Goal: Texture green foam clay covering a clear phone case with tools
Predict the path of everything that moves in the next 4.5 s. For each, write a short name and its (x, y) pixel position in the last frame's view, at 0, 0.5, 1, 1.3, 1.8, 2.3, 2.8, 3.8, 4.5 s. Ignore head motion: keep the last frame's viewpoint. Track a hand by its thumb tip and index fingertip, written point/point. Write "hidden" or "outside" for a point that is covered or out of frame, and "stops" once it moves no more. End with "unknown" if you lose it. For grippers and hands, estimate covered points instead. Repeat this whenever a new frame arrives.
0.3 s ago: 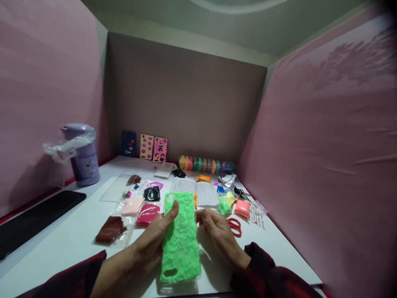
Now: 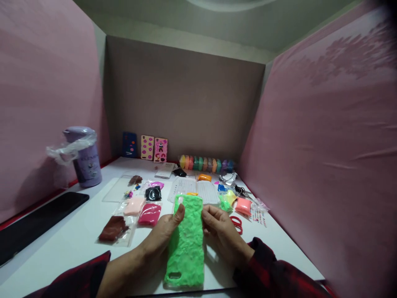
phone case covered in green clay: (187, 240) (196, 246) (191, 246) stops
left hand: (186, 203)/(196, 218) (176, 206)/(174, 202) (182, 209)/(184, 207) (189, 217)/(192, 211) (197, 224)/(197, 227) (191, 216)/(191, 214) (187, 210)/(185, 221) (179, 222)/(181, 228) (172, 218)/(178, 219)
right hand: (202, 209)/(202, 220) (201, 213)/(200, 210) (204, 213)/(203, 222) (194, 232)/(190, 231) (199, 228)/(196, 234) (200, 224)/(202, 229) (202, 225)/(203, 229) (209, 213)/(212, 225) (204, 206)/(198, 206)

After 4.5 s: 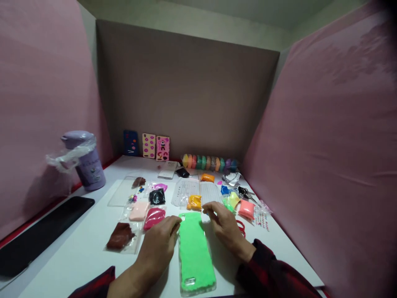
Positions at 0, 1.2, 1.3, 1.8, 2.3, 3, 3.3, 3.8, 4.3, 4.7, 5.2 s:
small bit of green clay: hidden hidden hidden hidden hidden (184, 202) (182, 203) (180, 205) (178, 202) stops
left hand: (177, 226)/(183, 226) (182, 227)/(188, 222) (181, 226)/(188, 222) (176, 213)/(181, 213) (174, 207)/(175, 207) (191, 203)/(187, 204) (179, 203)/(184, 196) (184, 204)/(185, 206) (181, 202)/(183, 206) (180, 201)/(182, 208) (179, 202)/(179, 197)
right hand: (209, 213)/(203, 213) (212, 207)/(206, 209) (212, 205)/(206, 206) (211, 206)/(203, 202) (209, 206)/(203, 206) (209, 207)/(202, 207) (209, 208)/(202, 208) (205, 211)/(196, 212) (204, 213)/(194, 212) (202, 214)/(194, 211) (204, 214)/(197, 216)

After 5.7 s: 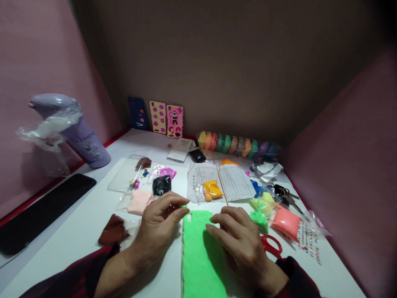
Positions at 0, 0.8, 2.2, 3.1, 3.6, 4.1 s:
left hand: (188, 207)/(190, 206) (189, 209)/(190, 213) (190, 212)/(197, 211) (191, 212)/(195, 213) (191, 212)/(196, 216) (191, 212)/(199, 211)
right hand: (220, 230)/(208, 230) (222, 228)/(209, 227) (228, 221)/(218, 219) (229, 220)/(218, 220) (228, 221)/(217, 221) (228, 221)/(217, 223)

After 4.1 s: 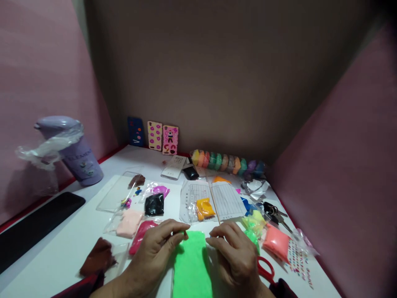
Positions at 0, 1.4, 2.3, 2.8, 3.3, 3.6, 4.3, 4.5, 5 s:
small bag of green clay: (252, 238) (252, 238) (236, 245) (232, 248) (247, 254) outside hidden hidden hidden
left hand: (183, 233)/(191, 232) (184, 239)/(189, 230) (189, 229)/(191, 231) (184, 228)/(189, 219) (179, 231)/(186, 222) unknown
right hand: (220, 242)/(209, 245) (263, 226)/(257, 225) (239, 227)/(243, 233) (253, 235)/(239, 229) (242, 251)/(238, 241) outside unknown

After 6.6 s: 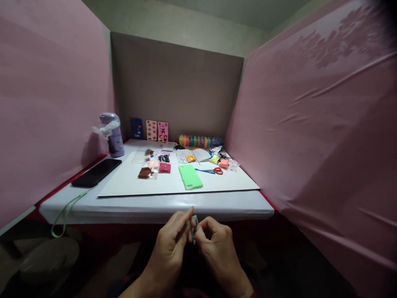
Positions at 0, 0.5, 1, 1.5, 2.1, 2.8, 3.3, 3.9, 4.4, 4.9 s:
small bag of green clay: (195, 227) (197, 222) (193, 230) (192, 232) (195, 234) (196, 230) (194, 239) (193, 250) (193, 258) (197, 253)
left hand: (193, 225)/(199, 213) (194, 232)/(203, 234) (192, 230)/(196, 241) (191, 227)/(191, 234) (191, 234)/(188, 238) (199, 240)/(201, 237) (194, 230)/(193, 236) (193, 229)/(191, 241) stops
right hand: (196, 224)/(198, 239) (197, 224)/(199, 239) (196, 229)/(199, 245) (193, 234)/(194, 247) (194, 244)/(195, 254) (198, 227)/(200, 241) (197, 229)/(198, 230) (199, 230)/(200, 239) (197, 234)/(199, 243) (201, 228)/(203, 237)

